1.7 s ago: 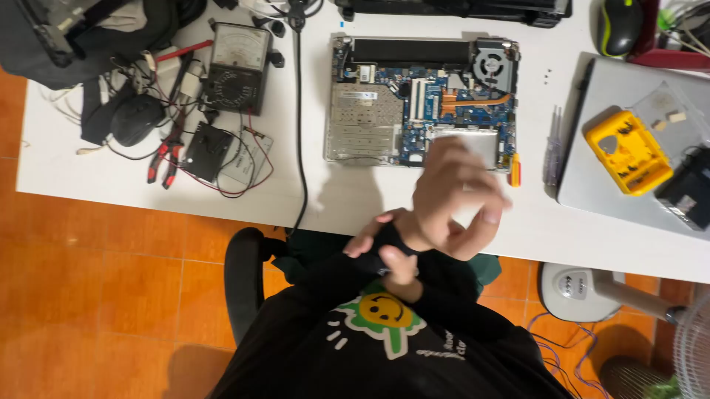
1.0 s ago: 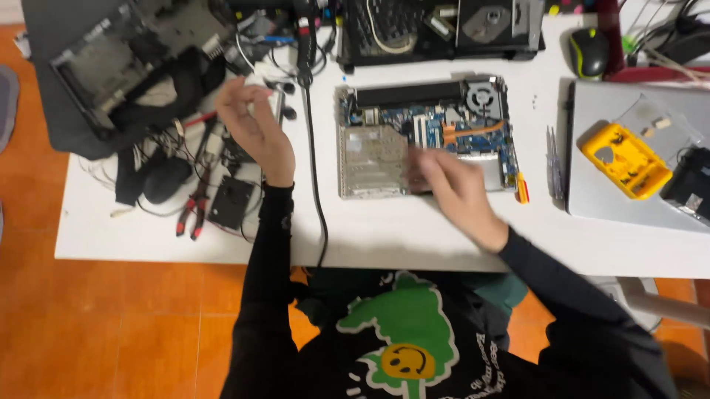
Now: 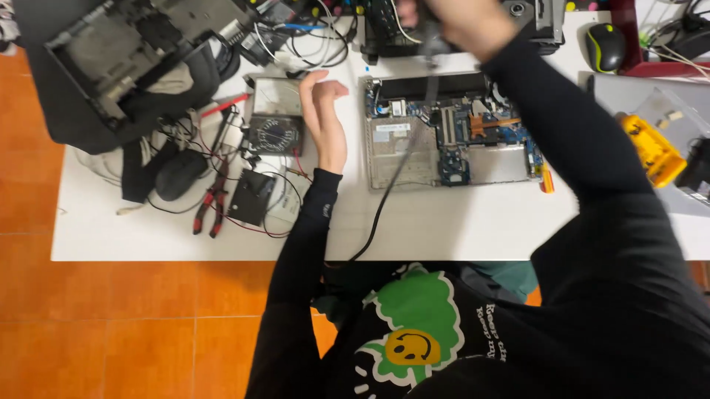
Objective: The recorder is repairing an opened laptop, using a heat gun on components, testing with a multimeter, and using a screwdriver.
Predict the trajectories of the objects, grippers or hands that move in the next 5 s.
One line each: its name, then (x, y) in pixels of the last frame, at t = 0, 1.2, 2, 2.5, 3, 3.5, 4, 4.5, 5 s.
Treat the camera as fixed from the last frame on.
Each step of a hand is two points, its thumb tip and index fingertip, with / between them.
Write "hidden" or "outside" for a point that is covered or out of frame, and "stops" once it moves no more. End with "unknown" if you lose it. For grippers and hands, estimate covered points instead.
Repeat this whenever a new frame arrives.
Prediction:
black hair dryer: (433, 16) (505, 57) (639, 120) (699, 163) outside (687, 79) (667, 60) (597, 87) (613, 156)
left hand: (328, 87)/(328, 75) (351, 88)/(367, 63) (355, 87)/(365, 59) (360, 87)/(370, 59) (357, 88)/(370, 61) (351, 98)/(364, 70) (357, 98)/(367, 72) (362, 101)/(369, 74) (363, 103)/(367, 76)
right hand: outside/(431, 11) (500, 94)/(517, 70) (605, 162)/(628, 155) (658, 209)/(678, 202) (685, 183)/(705, 185) (636, 130)/(657, 129) (622, 110)/(641, 107) (566, 139)/(596, 135) (597, 202)/(610, 181)

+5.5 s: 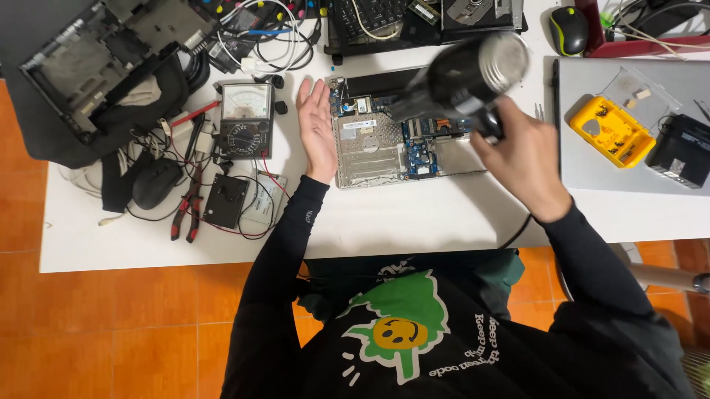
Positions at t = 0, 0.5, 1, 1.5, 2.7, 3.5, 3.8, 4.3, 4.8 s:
black hair dryer: (464, 82) (377, 42) (538, 43) (605, 68) outside outside (301, 28) stops
red multimeter probe: (194, 113) (194, 113) (194, 113) (194, 113) (194, 113) (194, 113) (194, 113) (203, 140) (204, 133)
black multimeter probe: (194, 137) (194, 137) (194, 137) (194, 137) (194, 137) (194, 137) (194, 137) (198, 160) (180, 160)
left hand: (307, 103)/(308, 77) (298, 101)/(290, 79) (308, 102)/(306, 78) (300, 92)/(301, 68) (74, 257)/(51, 219) (18, 342)/outside (24, 326)/(5, 302) (30, 307)/(15, 281) (82, 257)/(74, 234)
right hand: (477, 133)/(493, 117) (407, 94)/(418, 69) (530, 103)/(551, 94) (582, 122)/(602, 111) (378, 35)/(379, 29) (308, 24)/(326, 27) (233, 84)/(226, 71) (213, 142)/(193, 135) (210, 132)/(190, 129)

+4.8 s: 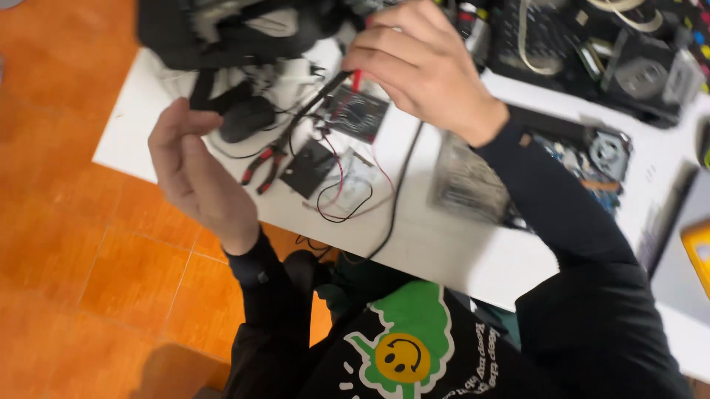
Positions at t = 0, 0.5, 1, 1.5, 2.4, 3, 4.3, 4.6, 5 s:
red multimeter probe: (358, 73) (549, 185) (561, 140) (515, 154) (507, 156) stops
black multimeter probe: (327, 90) (488, 220) (481, 87) (471, 100) (469, 105) stops
left hand: (205, 143)/(206, 117) (510, 219)/(531, 206) (487, 90)/(487, 88) (480, 108)/(479, 107) (479, 113)/(475, 110) stops
right hand: (369, 76)/(358, 65) (536, 198)/(541, 187) (566, 149)/(561, 139) (514, 158)/(513, 152) (505, 159)/(504, 155) (502, 163)/(501, 158) stops

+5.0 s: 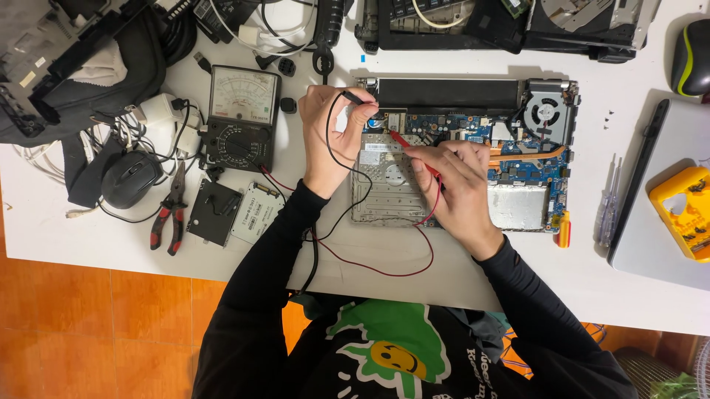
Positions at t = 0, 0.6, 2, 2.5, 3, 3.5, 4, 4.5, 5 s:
red multimeter probe: (415, 154) (412, 152) (409, 152) (424, 144) (379, 157) (362, 168) (361, 163) stops
black multimeter probe: (357, 100) (356, 98) (357, 98) (330, 86) stops
left hand: (376, 105)/(370, 102) (373, 103)/(370, 101) (375, 103)/(369, 98) (337, 86)/(338, 69) (334, 79)/(333, 60) (334, 79)/(334, 65) (333, 78)/(331, 64) (335, 80)/(334, 66) (341, 82)/(339, 68)
right hand: (410, 163)/(410, 152) (408, 165)/(408, 150) (405, 164)/(405, 150) (419, 155)/(420, 141) (373, 166)/(371, 146) (359, 182)/(352, 161) (359, 180)/(352, 160) (358, 176)/(353, 159) (361, 174)/(357, 159)

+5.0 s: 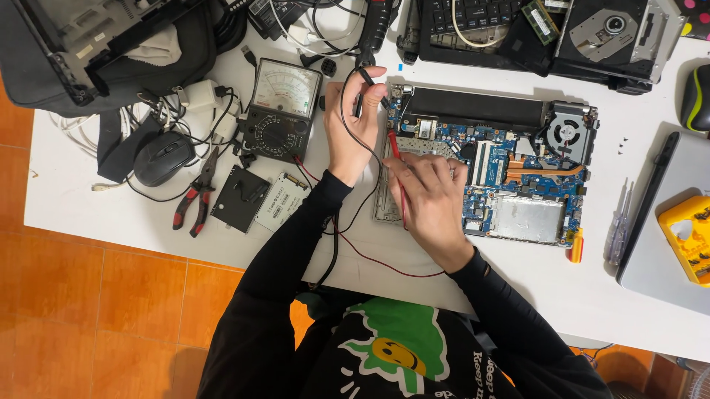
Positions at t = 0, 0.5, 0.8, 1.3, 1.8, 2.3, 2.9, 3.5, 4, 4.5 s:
red multimeter probe: (397, 162) (399, 162) (406, 155) (431, 153) (683, 155) (597, 156) (532, 151) (527, 152) stops
black multimeter probe: (373, 86) (376, 88) (375, 89) (373, 87) (412, 109) (497, 88) (491, 90) (495, 94) (495, 98) (493, 100)
left hand: (381, 86)/(380, 73) (384, 87)/(382, 77) (384, 90)/(382, 84) (385, 90)/(382, 84) (420, 109)/(415, 101) (499, 96)/(505, 89) (501, 94)/(498, 86) (503, 102)/(502, 89) (503, 105)/(501, 91) (501, 107)/(500, 94)
right hand: (391, 175)/(390, 160) (393, 174)/(391, 157) (399, 168)/(398, 149) (432, 175)/(431, 160) (662, 161)/(671, 160) (597, 161)/(585, 152) (521, 161)/(521, 143) (519, 162)/(519, 147) stops

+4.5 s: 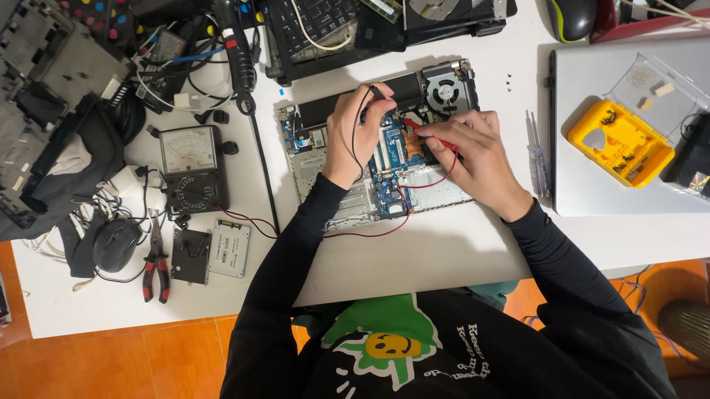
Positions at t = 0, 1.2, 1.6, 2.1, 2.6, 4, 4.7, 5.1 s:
red multimeter probe: (429, 134) (484, 111) (464, 122) (458, 123) (460, 124) (474, 119) (469, 129) (469, 130)
black multimeter probe: (382, 96) (389, 98) (398, 101) (401, 106) (414, 113) (411, 114) (417, 128) (419, 128)
left hand: (390, 100)/(386, 89) (402, 103)/(398, 96) (409, 106)/(407, 98) (412, 109)/(411, 100) (417, 117)/(421, 108) (423, 118)/(423, 112) (410, 128)/(421, 117) (409, 126)/(424, 119)
right hand: (427, 147)/(422, 133) (480, 113)/(474, 115) (459, 123)/(456, 120) (454, 126)/(451, 122) (457, 126)/(453, 124) (472, 117)/(466, 119) (463, 138)/(465, 130) (464, 140)/(466, 134)

